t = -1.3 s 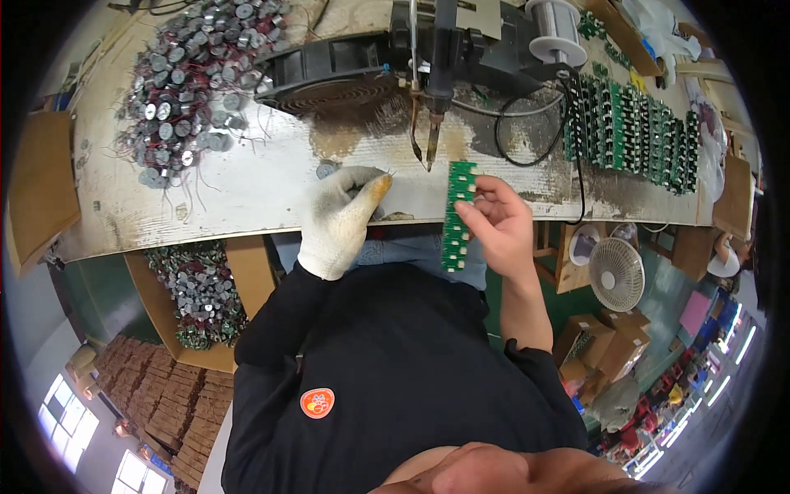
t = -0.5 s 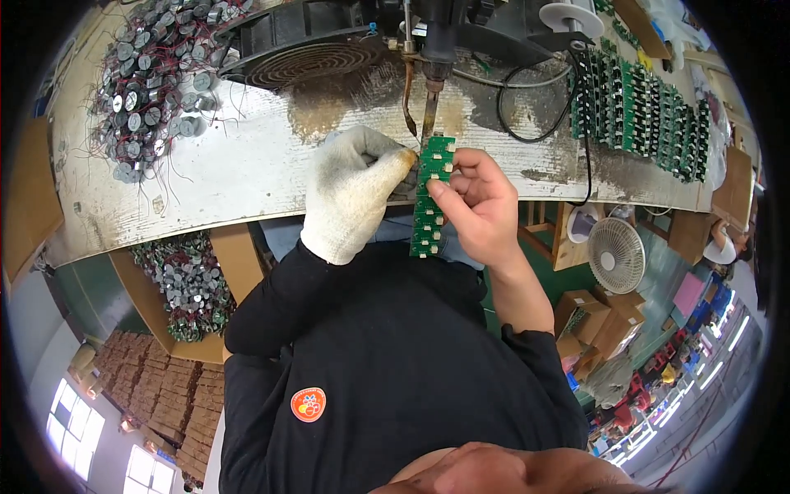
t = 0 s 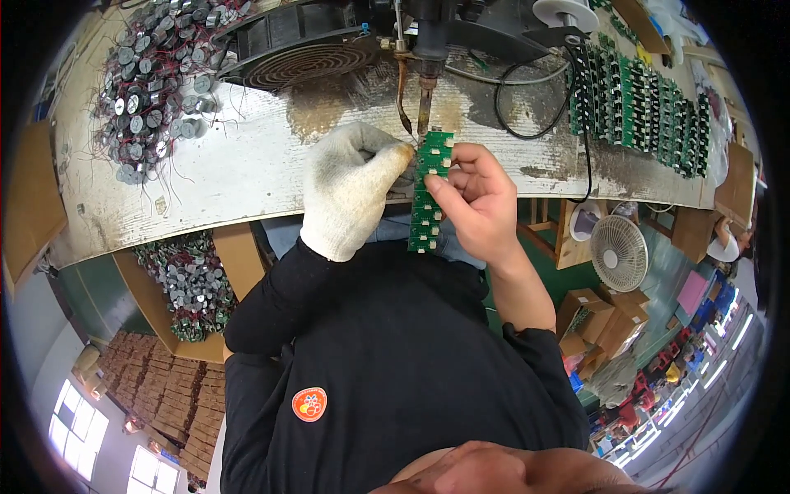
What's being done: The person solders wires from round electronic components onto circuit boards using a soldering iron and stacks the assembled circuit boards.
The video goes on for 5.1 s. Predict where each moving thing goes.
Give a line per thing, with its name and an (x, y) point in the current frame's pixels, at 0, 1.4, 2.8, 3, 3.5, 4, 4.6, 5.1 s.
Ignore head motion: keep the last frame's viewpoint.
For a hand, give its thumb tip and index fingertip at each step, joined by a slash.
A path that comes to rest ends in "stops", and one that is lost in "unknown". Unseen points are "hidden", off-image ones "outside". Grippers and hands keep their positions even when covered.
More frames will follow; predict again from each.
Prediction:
green circuit board strip: (430, 193) (426, 199) (444, 174) (447, 172) (440, 170) (423, 179) stops
round silver wired component: hidden (338, 135) (340, 137) (344, 137) (339, 135) (340, 132) (331, 96) (331, 96)
round silver wired component: hidden hidden (210, 117) (210, 116) hidden hidden (345, 131) (349, 136)
left hand: (403, 148)/(400, 157) (404, 157)/(399, 163) (196, 108)/(182, 104) (178, 104)/(184, 95) (246, 136)/(251, 124) (371, 159)/(365, 153) (391, 153)/(392, 157) (396, 163)/(398, 164)
right hand: (433, 182)/(439, 159) (428, 187)/(436, 168) (451, 162)/(456, 140) (455, 159)/(459, 138) (441, 178)/(452, 137) (426, 185)/(431, 145) stops

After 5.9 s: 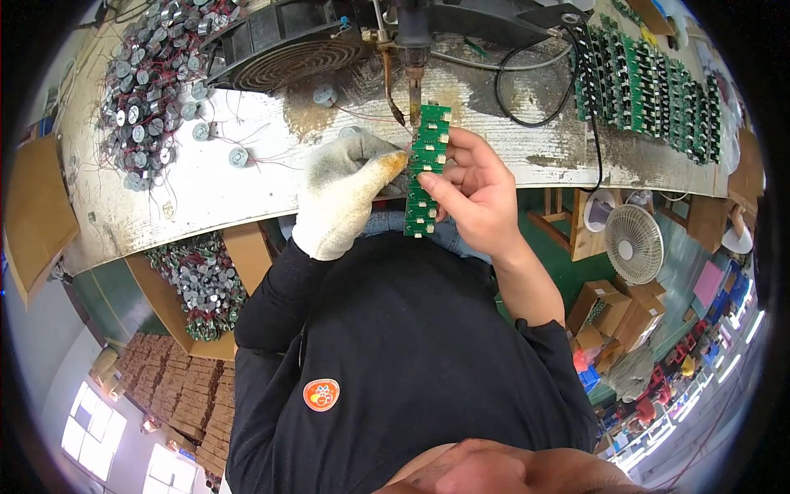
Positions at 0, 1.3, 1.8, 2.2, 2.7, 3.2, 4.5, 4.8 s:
green circuit board strip: (427, 170) (425, 174) (444, 152) (433, 146) (433, 149) (425, 151) stops
round silver wired component: (349, 132) hidden (338, 103) (330, 104) stops
round silver wired component: (239, 157) (239, 157) (239, 157) (239, 157) (254, 149) hidden hidden (344, 128)
left hand: (393, 153)/(399, 157) (380, 138)/(387, 148) (390, 186)/(375, 140) (279, 180)/(273, 149) (302, 160)/(303, 141) (367, 157)/(371, 152) (398, 153)/(395, 158) (396, 157)/(396, 163)
right hand: (428, 181)/(434, 135) (425, 183)/(433, 140) (445, 156)/(457, 116) (428, 170)/(448, 111) (428, 172)/(445, 113) (425, 181)/(443, 116) (425, 181)/(448, 108) (423, 185)/(443, 116)

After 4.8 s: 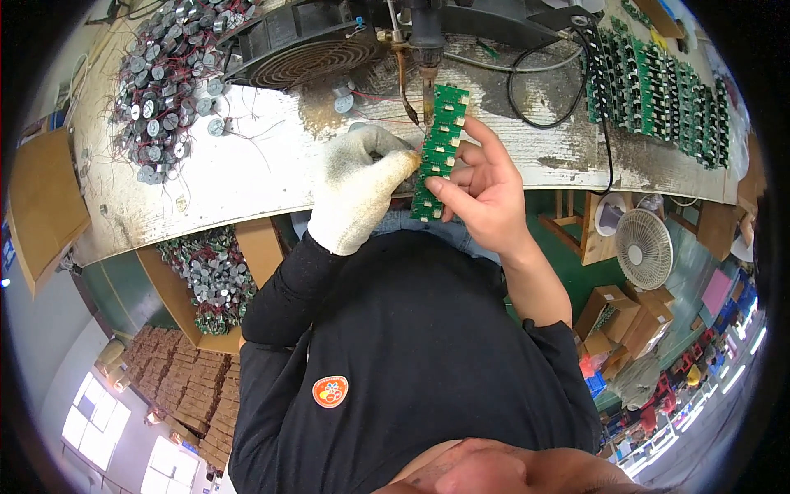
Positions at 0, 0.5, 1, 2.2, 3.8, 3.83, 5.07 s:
green circuit board strip: (439, 152) (441, 151) (441, 153) (440, 156) (443, 130) stops
round silver wired component: (358, 127) (360, 127) (362, 126) hidden (332, 130) (334, 129) (342, 120)
round silver wired component: (216, 126) (216, 126) (216, 126) (216, 126) (269, 139) (273, 139) hidden
left hand: (409, 156)/(409, 162) (412, 151)/(409, 158) (409, 155)/(409, 161) (398, 136)/(407, 146) (314, 150)/(315, 141) (317, 148)/(320, 140) (406, 146)/(403, 151)
right hand: (436, 184)/(456, 116) (438, 181)/(459, 114) (436, 183)/(459, 117) (436, 188)/(459, 120) (433, 173)/(464, 101) (433, 173)/(464, 101) (436, 183)/(457, 116)

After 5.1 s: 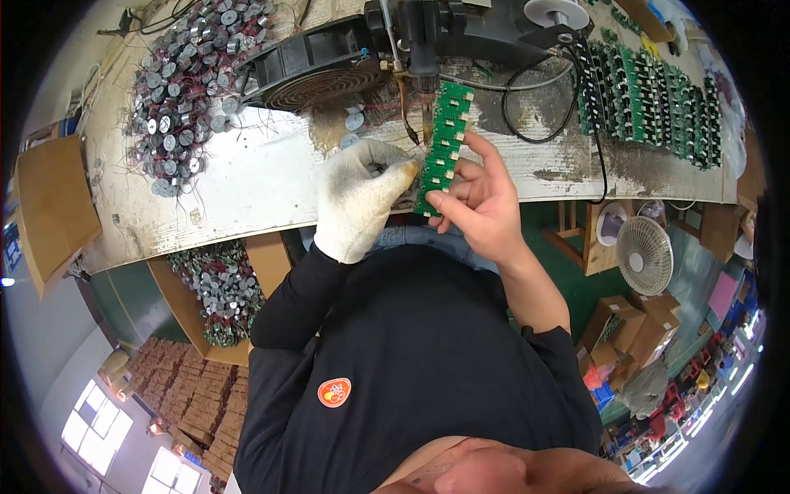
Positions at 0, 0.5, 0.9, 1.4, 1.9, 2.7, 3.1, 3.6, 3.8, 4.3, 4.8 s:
green circuit board strip: (444, 148) (444, 149) (444, 154) (441, 158) (445, 155) (447, 140) (444, 136) (445, 137) (444, 138) (437, 133) (441, 138)
round silver wired component: (349, 141) (362, 123) stops
round silver wired component: (220, 123) (220, 123) (220, 123) (220, 123) (220, 123) (220, 123) (220, 123) (228, 121) (264, 152) hidden hidden
left hand: (409, 165)/(406, 169) (413, 162)/(409, 163) (412, 165)/(410, 169) (415, 168)/(411, 170) (419, 165)/(416, 167) (342, 171)/(327, 142) (243, 156)/(218, 145) (243, 147)/(239, 133) (231, 152)/(233, 137) (358, 179)/(360, 179) (404, 169)/(403, 172)
right hand: (437, 199)/(456, 135) (437, 199)/(457, 135) (435, 202)/(456, 139) (436, 208)/(454, 142) (437, 205)/(458, 139) (439, 183)/(458, 128) (436, 178)/(454, 125) (438, 179)/(455, 126) (437, 181)/(454, 127) (432, 190)/(451, 125) (437, 196)/(454, 127)

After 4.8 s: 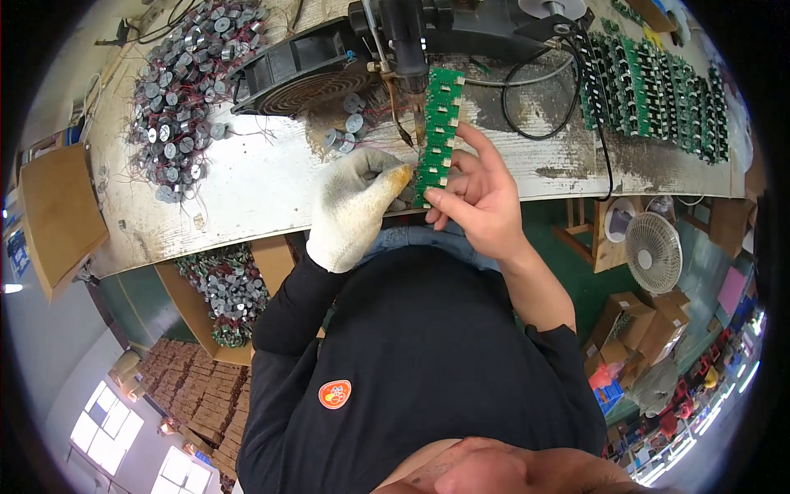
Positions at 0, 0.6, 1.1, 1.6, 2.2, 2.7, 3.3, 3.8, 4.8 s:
green circuit board strip: (438, 137) (442, 130) (442, 135) (442, 135) (443, 137) (454, 126) (466, 134) (466, 130) (444, 114)
round silver wired component: (219, 131) (219, 131) (219, 131) (219, 131) (219, 131) (219, 131) (261, 147) (294, 164) hidden
left hand: (400, 170)/(401, 173) (399, 161)/(400, 166) (402, 165)/(403, 171) (401, 158)/(403, 167) (408, 177)/(395, 169) (266, 162)/(249, 145) (301, 163)/(305, 159) (344, 174)/(353, 171) (412, 173)/(412, 176)
right hand: (435, 196)/(451, 125) (437, 191)/(457, 117) (437, 194)/(457, 124) (435, 196)/(456, 123) (433, 198)/(455, 128) (443, 178)/(467, 119) (453, 180)/(479, 121) (453, 175)/(478, 116) (442, 177)/(452, 120)

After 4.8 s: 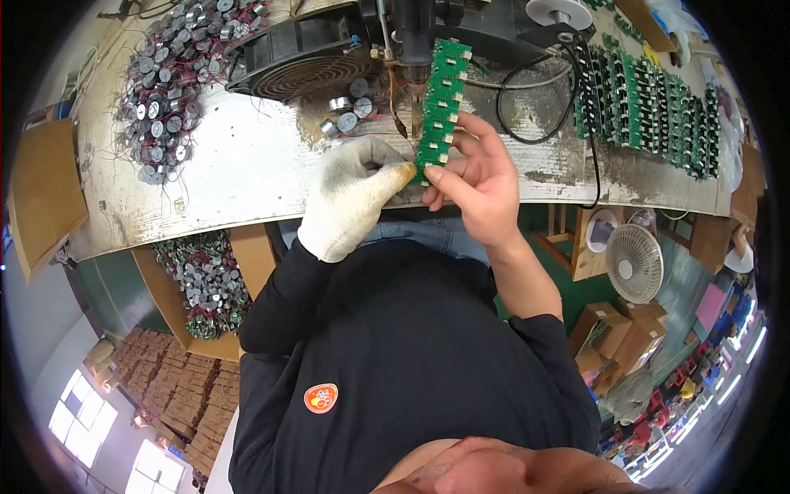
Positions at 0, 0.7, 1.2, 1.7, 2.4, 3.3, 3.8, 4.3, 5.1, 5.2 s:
left hand: (404, 167)/(403, 171) (403, 162)/(402, 166) (401, 166)/(402, 171) (397, 153)/(403, 161) (397, 152)/(406, 158) (398, 156)/(404, 163) (305, 154)/(288, 127) (259, 109)/(263, 98) (320, 159)/(326, 149) (335, 161)/(340, 153)

